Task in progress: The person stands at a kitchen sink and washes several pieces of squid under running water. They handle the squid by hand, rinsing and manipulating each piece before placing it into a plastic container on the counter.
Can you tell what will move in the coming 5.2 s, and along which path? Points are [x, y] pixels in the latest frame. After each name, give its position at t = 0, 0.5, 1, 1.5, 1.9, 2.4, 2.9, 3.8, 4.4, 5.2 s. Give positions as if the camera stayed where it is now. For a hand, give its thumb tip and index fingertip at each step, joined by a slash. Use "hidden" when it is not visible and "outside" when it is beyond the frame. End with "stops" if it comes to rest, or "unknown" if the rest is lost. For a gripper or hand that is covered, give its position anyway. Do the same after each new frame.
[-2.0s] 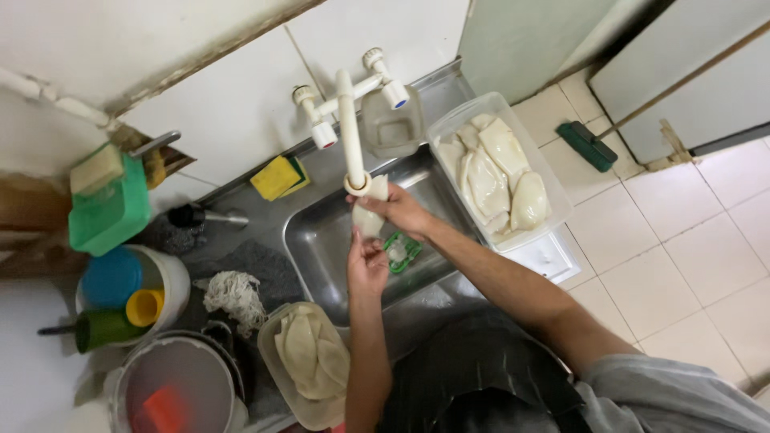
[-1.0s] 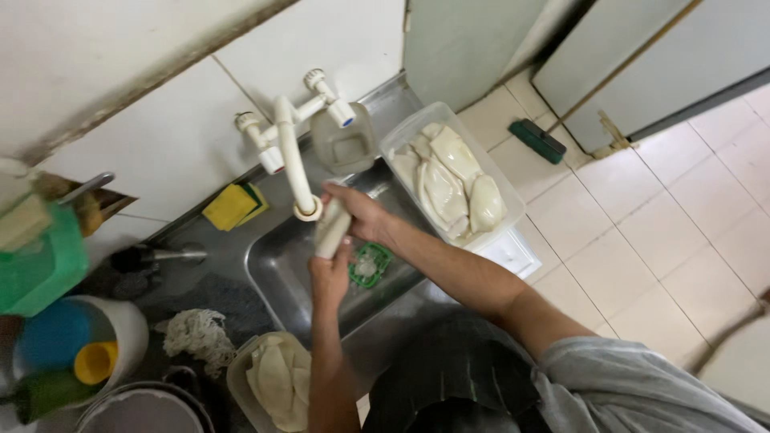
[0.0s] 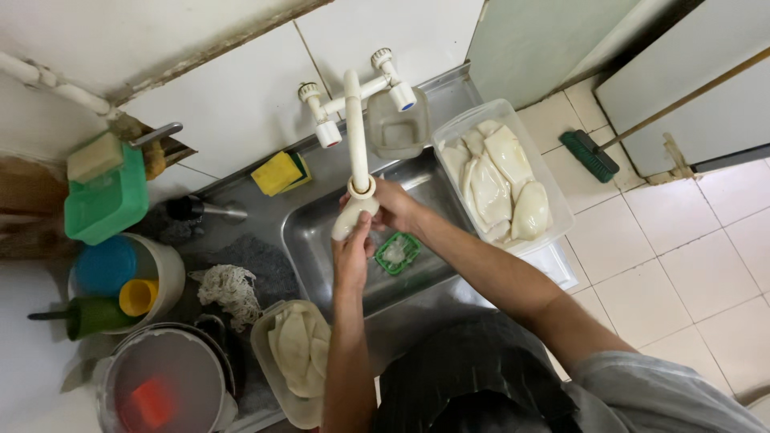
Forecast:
white squid tube: [353, 216] [356, 217] [370, 221] [364, 220] [387, 226] [386, 219] [416, 188] [405, 204] [389, 203] [380, 214]
left hand: [368, 218]/[365, 214] [380, 215]/[376, 218] [406, 230]/[393, 222] [387, 228]/[371, 217] [403, 252]/[385, 264] [404, 274]/[407, 269] [382, 280]/[378, 265] [392, 263]/[396, 262] [387, 222]/[384, 214] [378, 213]/[374, 208]
right hand: [356, 179]/[343, 202] [341, 190]/[336, 207] [363, 194]/[370, 211] [357, 191]/[348, 206] [381, 181]/[375, 211] [391, 170]/[381, 195] [436, 142]/[418, 167] [402, 181]/[398, 182] [382, 179]/[382, 178] [374, 217]/[367, 207]

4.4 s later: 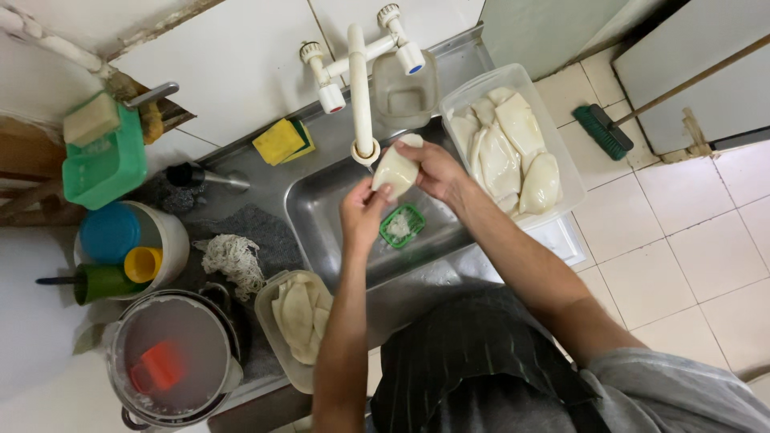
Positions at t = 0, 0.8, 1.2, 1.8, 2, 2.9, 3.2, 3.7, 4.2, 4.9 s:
white squid tube: [396, 170] [386, 181] [382, 182] [384, 186] [380, 182] [371, 180] [380, 179] [363, 186] [395, 197] [410, 198]
left hand: [393, 189]/[391, 181] [384, 181]/[380, 176] [376, 186]/[374, 180] [379, 193]/[385, 187] [377, 189]/[379, 181] [363, 191]/[369, 181] [386, 200]/[380, 183] [388, 187]/[381, 188] [377, 215]/[377, 219] [398, 206]/[414, 214]
right hand: [389, 145]/[389, 144] [380, 185]/[373, 174] [380, 184]/[375, 171] [386, 192]/[380, 176] [382, 189]/[372, 175] [375, 181]/[368, 175] [387, 172]/[383, 166] [388, 174]/[382, 201] [390, 180]/[396, 181] [412, 164]/[397, 173]

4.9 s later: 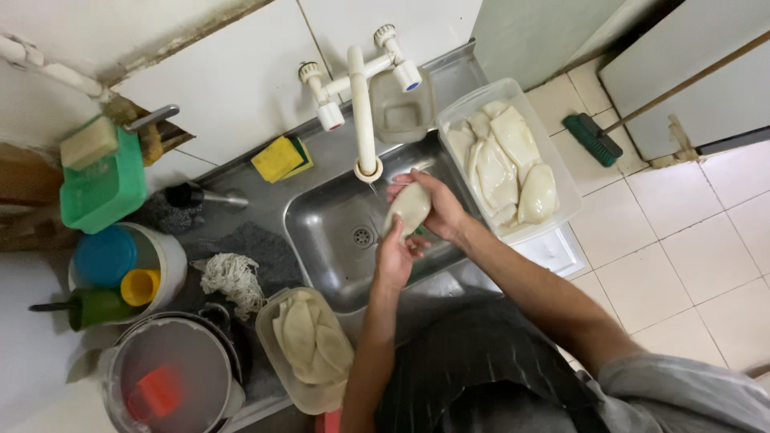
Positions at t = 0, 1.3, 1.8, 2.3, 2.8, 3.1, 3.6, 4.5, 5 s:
white squid tube: [408, 209] [411, 229] [416, 227] [410, 246] [298, 337] [297, 323] stops
white squid tube: [493, 177] [493, 177] [493, 177] [493, 177] [496, 174] [491, 164] [497, 163] [383, 209] [385, 203]
left hand: [395, 216]/[412, 224] [442, 242]/[435, 244] [407, 264]/[410, 261] [406, 277]/[395, 285] [274, 355]/[271, 364] [311, 355]/[309, 351] [365, 278]/[364, 274] [386, 209]/[367, 199] [379, 198]/[377, 194]
right hand: [408, 175]/[393, 185] [399, 196]/[400, 222] [422, 190]/[419, 210] [413, 206]/[408, 223] [465, 167]/[491, 176] [475, 163]/[473, 168] [509, 141]/[501, 136] [378, 214]/[375, 196] [386, 207]/[385, 198]

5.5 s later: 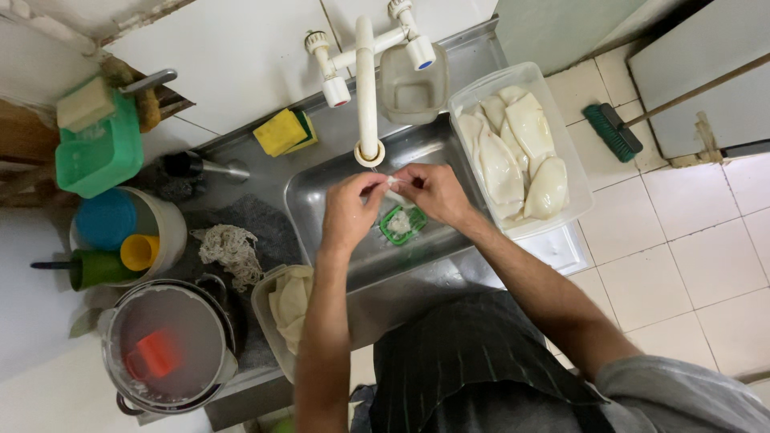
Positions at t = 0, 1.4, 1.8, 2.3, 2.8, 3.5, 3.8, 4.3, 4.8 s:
white squid tube: [392, 188] [388, 181] [388, 182] [422, 165] [395, 177] [391, 189] [388, 190] [382, 178] [385, 180]
left hand: [388, 192]/[389, 187] [377, 189]/[380, 186] [327, 194]/[332, 190] [320, 225]/[322, 219] [389, 222]/[385, 219] [398, 205]/[394, 201] [398, 202]/[393, 201] [363, 193]/[361, 192] [386, 191]/[381, 203]
right hand: [395, 195]/[393, 188] [388, 188]/[387, 184] [390, 190]/[390, 183] [420, 179]/[421, 171] [399, 179]/[398, 174] [374, 183]/[382, 178] [370, 184]/[384, 179] [374, 171]/[377, 157] [374, 157]/[377, 157]

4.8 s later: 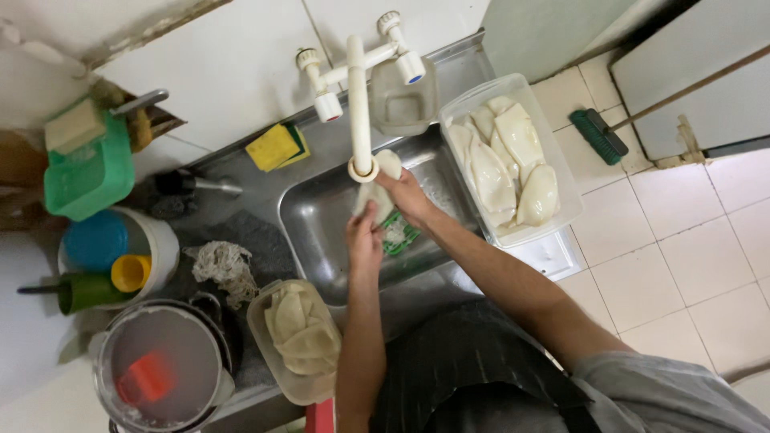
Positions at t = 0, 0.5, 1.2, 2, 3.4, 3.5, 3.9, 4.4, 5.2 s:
white squid tube: [377, 190] [386, 174] [396, 177] [415, 169] [403, 172] [402, 174] [403, 172] [396, 173] [412, 166]
left hand: [377, 201]/[373, 213] [367, 200]/[360, 204] [381, 207]/[379, 211] [372, 205]/[375, 198] [384, 211]/[384, 204] [385, 207]/[382, 203] [383, 214]/[382, 205] [385, 209]/[383, 207] [373, 193]/[372, 190]
right hand: [365, 168]/[368, 168] [361, 188]/[371, 169] [373, 209]/[385, 165] [392, 183]/[414, 155] [382, 203]/[397, 144] [381, 208]/[394, 150] [383, 209]/[394, 150] [377, 212]/[383, 152] [391, 188]/[405, 145]

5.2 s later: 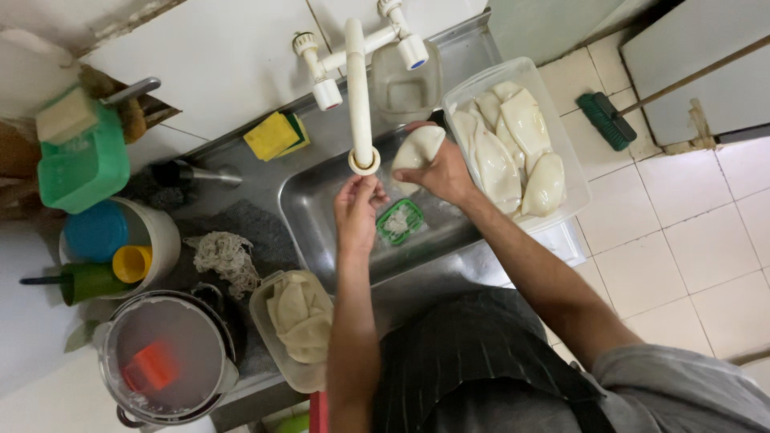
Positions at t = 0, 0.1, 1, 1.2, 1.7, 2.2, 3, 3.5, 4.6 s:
white squid tube: [416, 156] [419, 156] [380, 178] [383, 175] [388, 183] [375, 192] [359, 190] [367, 193] [363, 184]
left hand: [375, 185]/[374, 182] [373, 184]/[374, 180] [370, 199]/[361, 209] [366, 199]/[358, 204] [371, 187]/[393, 196] [382, 187]/[392, 197] [382, 192]/[383, 223] [398, 201]/[392, 213] [389, 192]/[383, 184]
right hand: [394, 180]/[409, 134] [396, 184]/[413, 136] [372, 170]/[375, 164] [384, 157]/[384, 165] [375, 171]/[377, 180] [360, 179]/[354, 187] [350, 144]/[345, 166] [361, 169]/[359, 182] [369, 160]/[360, 167]

